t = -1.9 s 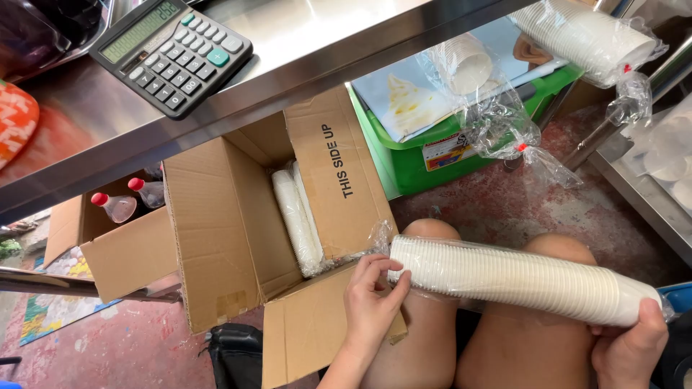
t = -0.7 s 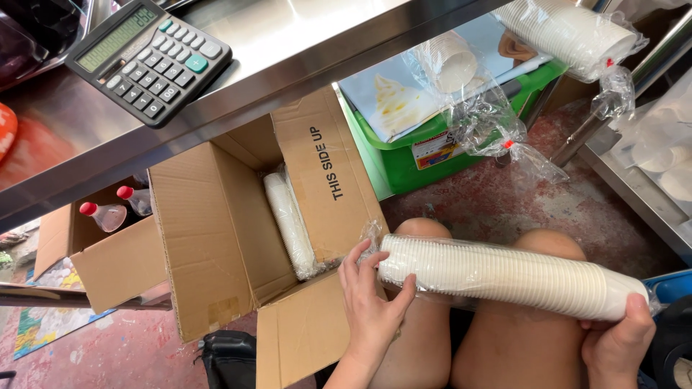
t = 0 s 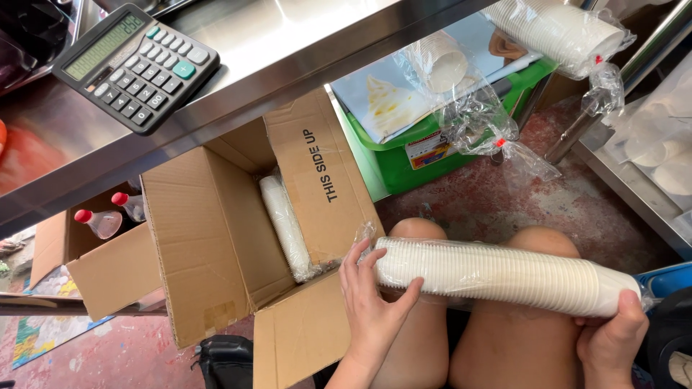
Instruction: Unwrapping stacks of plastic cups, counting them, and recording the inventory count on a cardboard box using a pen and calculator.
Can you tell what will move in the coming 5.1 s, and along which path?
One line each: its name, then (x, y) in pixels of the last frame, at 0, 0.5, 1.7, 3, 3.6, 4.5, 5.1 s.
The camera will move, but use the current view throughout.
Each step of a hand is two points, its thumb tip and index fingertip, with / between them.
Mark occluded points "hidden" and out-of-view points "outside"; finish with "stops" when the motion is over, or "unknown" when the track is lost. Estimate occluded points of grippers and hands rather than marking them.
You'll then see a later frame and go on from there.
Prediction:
left hand: (418, 280)/(386, 255) (422, 278)/(389, 251) (427, 279)/(402, 249) (444, 280)/(412, 248) (451, 283)/(417, 249) (460, 283)/(429, 248) (466, 283)/(431, 248)
right hand: (629, 295)/(598, 296) (631, 300)/(599, 306) (628, 299)/(597, 304) (627, 300)/(594, 296) (628, 301)/(595, 280) stops

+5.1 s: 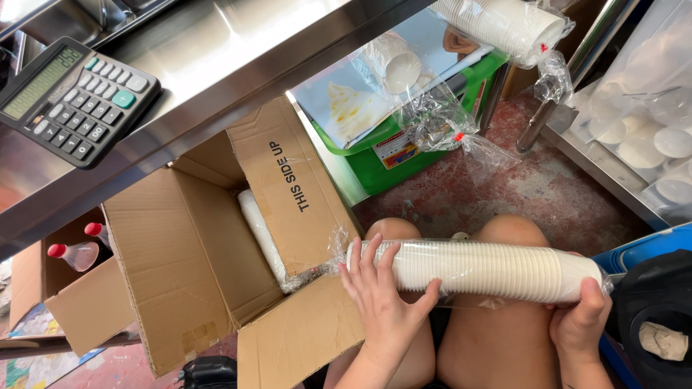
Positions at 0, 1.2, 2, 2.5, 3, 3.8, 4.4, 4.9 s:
left hand: (436, 279)/(398, 248) (445, 280)/(409, 246) (452, 279)/(417, 245) (453, 279)/(420, 245) (460, 280)/(422, 244) (469, 279)/(430, 242) (472, 279)/(436, 241) (480, 281)/(441, 240)

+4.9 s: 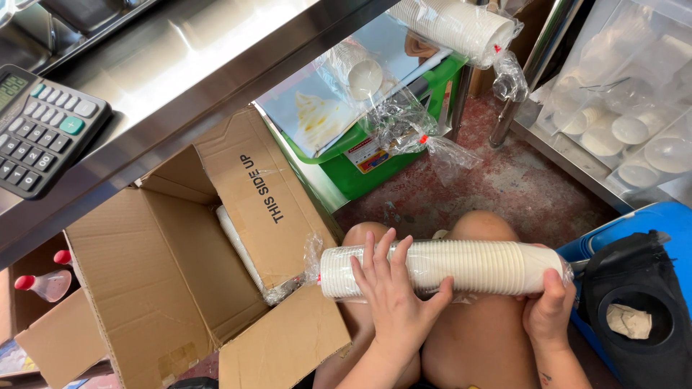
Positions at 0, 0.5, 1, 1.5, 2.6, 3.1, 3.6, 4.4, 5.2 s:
left hand: (450, 278)/(409, 241) (456, 277)/(409, 238) (456, 277)/(421, 239) (465, 274)/(420, 237) (476, 275)/(435, 233) (487, 275)/(437, 231) (493, 277)/(445, 229) (501, 278)/(453, 228) (506, 282)/(465, 230)

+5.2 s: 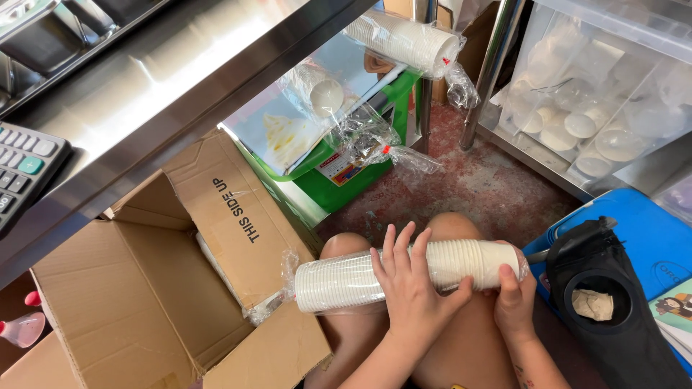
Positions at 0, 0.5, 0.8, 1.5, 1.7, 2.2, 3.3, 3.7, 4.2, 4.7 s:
plastic-wrapped stack of white cups: (408, 272) (410, 273) (418, 262) (398, 248) (398, 250) (397, 249) (398, 247) (399, 255) stops
left hand: (470, 278)/(427, 231) (496, 283)/(452, 234) (343, 264)/(312, 243) (288, 285)/(282, 271) (292, 290)/(282, 272) (284, 286)/(285, 280) (294, 282)/(284, 276) (295, 294)/(289, 283) (293, 292)/(293, 286) (294, 285)/(290, 282)
right hand: (505, 266)/(494, 248) (508, 264)/(499, 245) (524, 242)/(507, 248) (496, 225)/(487, 208) (495, 227)/(488, 212) stops

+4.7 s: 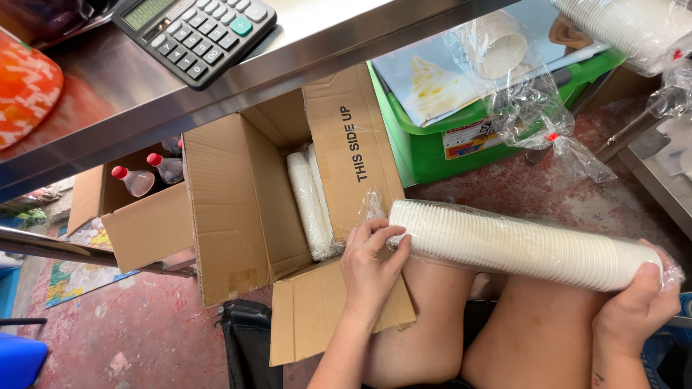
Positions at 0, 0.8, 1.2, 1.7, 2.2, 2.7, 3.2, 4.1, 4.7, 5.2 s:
left hand: (405, 237)/(403, 232) (404, 233)/(415, 209) (407, 231)/(413, 223) (414, 230)/(413, 223) (417, 231)/(420, 226) (422, 229)/(420, 226) (432, 230)/(426, 230) (431, 230)/(435, 229) (442, 230)/(436, 228) (441, 232)/(445, 231)

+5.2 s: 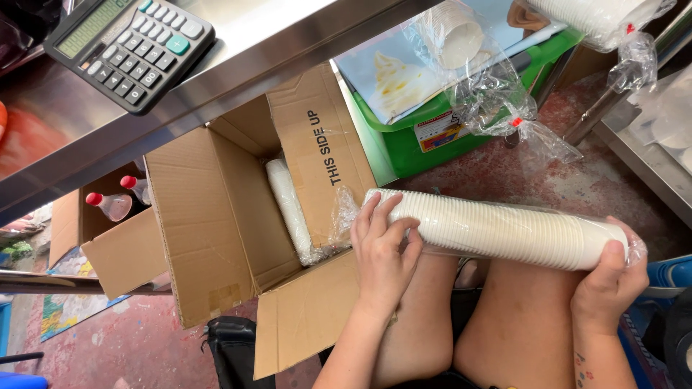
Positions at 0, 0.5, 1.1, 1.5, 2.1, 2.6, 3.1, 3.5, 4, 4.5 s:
left hand: (412, 229)/(416, 228) (422, 228)/(417, 227) (420, 231)/(424, 229) (429, 229)/(426, 231) (427, 230)/(431, 229) (428, 230)/(434, 229) (436, 228)/(435, 230) (436, 231)/(435, 229) (437, 233)/(438, 233) (437, 231)/(443, 234)

